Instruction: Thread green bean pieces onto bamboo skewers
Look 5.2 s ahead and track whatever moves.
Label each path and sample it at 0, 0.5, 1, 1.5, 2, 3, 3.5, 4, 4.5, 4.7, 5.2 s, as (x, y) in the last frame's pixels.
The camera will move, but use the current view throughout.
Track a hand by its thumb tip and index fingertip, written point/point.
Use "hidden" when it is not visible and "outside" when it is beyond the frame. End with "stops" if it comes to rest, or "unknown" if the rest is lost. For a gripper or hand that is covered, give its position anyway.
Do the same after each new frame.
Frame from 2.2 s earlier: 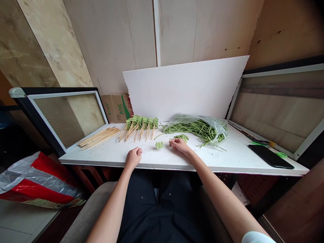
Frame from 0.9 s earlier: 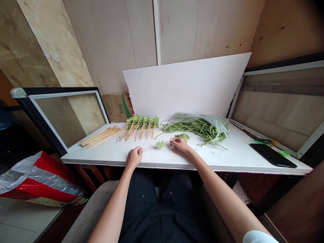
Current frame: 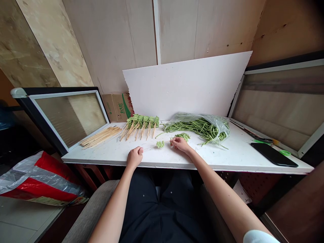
right hand: (170, 140)/(172, 144) (170, 141)/(171, 144) (170, 141)/(171, 144) (170, 139)/(171, 143) (171, 138)/(171, 141) (172, 136)/(169, 138) stops

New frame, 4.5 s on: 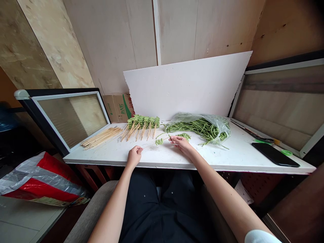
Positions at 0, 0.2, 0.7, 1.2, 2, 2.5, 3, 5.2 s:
bamboo skewer threaded with green bean: (159, 142) (159, 142) (159, 141) (159, 141) (158, 141) (157, 142) (158, 142) (145, 155)
left hand: (142, 148)/(141, 151) (141, 148)/(141, 151) (141, 149)/(142, 151) (141, 148)/(141, 151) (141, 149)/(141, 151) (140, 150)/(140, 152) (140, 150)/(140, 151) (130, 155)/(131, 156)
right hand: (171, 137)/(170, 138) (171, 137)/(170, 138) (171, 137)/(170, 138) (171, 137)/(170, 139) (169, 136)/(169, 138) (167, 136)/(167, 139) (162, 140)/(162, 142) (146, 166)/(145, 153)

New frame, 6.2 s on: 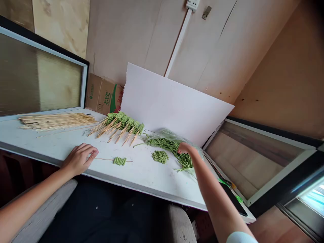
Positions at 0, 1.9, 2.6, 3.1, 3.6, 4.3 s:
long green bean: hidden hidden hidden hidden (172, 124) (179, 95)
left hand: (97, 153)/(97, 154) (93, 150)/(94, 152) (93, 150)/(93, 153) (94, 149)/(94, 153) (108, 140)/(111, 140) (112, 132)/(115, 133)

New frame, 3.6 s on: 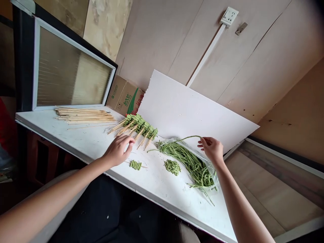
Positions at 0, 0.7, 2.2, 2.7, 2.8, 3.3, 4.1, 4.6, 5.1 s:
long green bean: (192, 136) (204, 109) (77, 83) (87, 88) (89, 89) (97, 94) (139, 124) (124, 123) (129, 147)
left hand: (132, 144)/(134, 145) (136, 137)/(138, 139) (78, 81)/(82, 84) unknown
right hand: (199, 137)/(200, 140) (222, 102)/(221, 104) (162, 155)/(166, 156) (171, 146)/(173, 147) (170, 145)/(171, 147) (185, 144)/(184, 144) (149, 175)/(157, 151) (164, 161)/(156, 162) (182, 160)/(178, 157)

